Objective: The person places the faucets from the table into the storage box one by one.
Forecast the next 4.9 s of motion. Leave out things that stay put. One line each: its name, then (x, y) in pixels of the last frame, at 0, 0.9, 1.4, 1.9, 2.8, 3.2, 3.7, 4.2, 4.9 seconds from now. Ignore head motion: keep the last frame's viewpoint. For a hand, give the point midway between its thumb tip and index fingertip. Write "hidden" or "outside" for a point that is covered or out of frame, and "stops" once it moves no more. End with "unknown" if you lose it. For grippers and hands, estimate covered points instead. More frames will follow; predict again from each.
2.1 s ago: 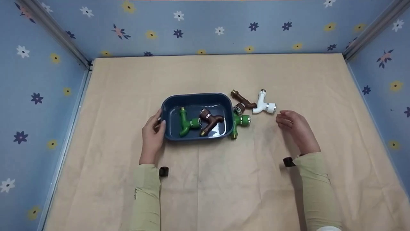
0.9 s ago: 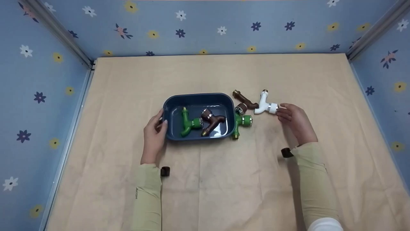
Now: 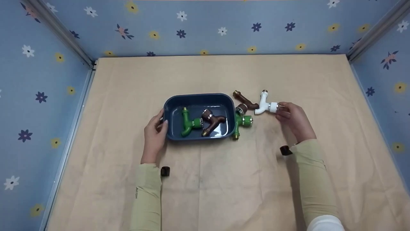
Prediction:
white faucet: (265, 106) (265, 106) (265, 106) (265, 106) (266, 106) (267, 108) (268, 112) (271, 117) (271, 120)
right hand: (275, 101) (272, 101) (272, 103) (271, 102) (272, 103) (273, 104) (275, 108) (278, 112) (279, 116)

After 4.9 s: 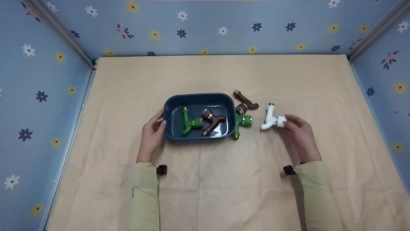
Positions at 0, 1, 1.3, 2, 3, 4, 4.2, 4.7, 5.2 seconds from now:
white faucet: (272, 120) (267, 119) (264, 119) (260, 117) (244, 117) (232, 117) (229, 117) (223, 118) (218, 118)
right hand: (279, 116) (274, 115) (272, 115) (268, 113) (253, 111) (239, 111) (237, 111) (231, 111) (225, 111)

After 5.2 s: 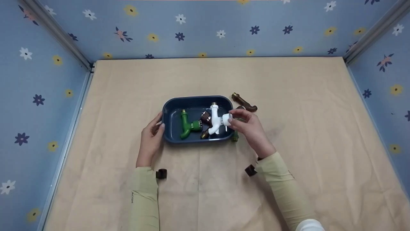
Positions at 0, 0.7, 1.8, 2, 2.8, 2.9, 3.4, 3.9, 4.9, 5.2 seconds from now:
white faucet: (217, 121) (209, 122) (199, 126) (197, 126) (194, 126) (193, 126) (191, 128) (188, 128) (185, 129) (183, 130)
right hand: (224, 114) (217, 115) (205, 118) (203, 118) (198, 118) (198, 118) (196, 119) (193, 122) stops

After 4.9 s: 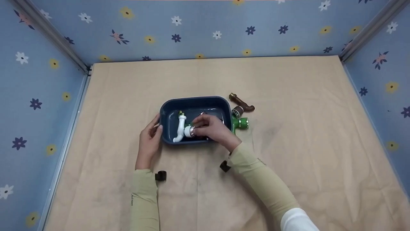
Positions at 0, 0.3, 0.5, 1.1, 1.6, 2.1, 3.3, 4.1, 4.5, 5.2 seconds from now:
right hand: (188, 124) (189, 122) (190, 121) (192, 119) (194, 117) (198, 114) (219, 107) (238, 103) (245, 105) (253, 107)

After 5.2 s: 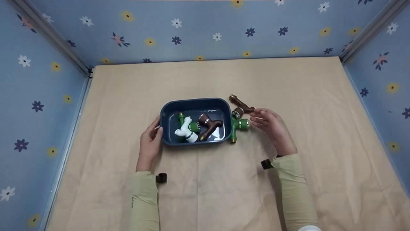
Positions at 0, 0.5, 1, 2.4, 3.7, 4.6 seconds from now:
right hand: (253, 108) (253, 110) (251, 112) (245, 114) (239, 118) (239, 119)

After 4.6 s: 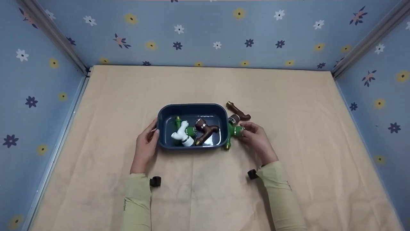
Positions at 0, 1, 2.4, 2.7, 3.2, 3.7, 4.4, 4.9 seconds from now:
green faucet: (233, 132) (234, 132) (240, 127) (240, 126) (241, 125) (240, 124) (240, 121) (235, 121)
right hand: (235, 126) (238, 126) (246, 123) (247, 122) (248, 121) (248, 120) (246, 118) (242, 117)

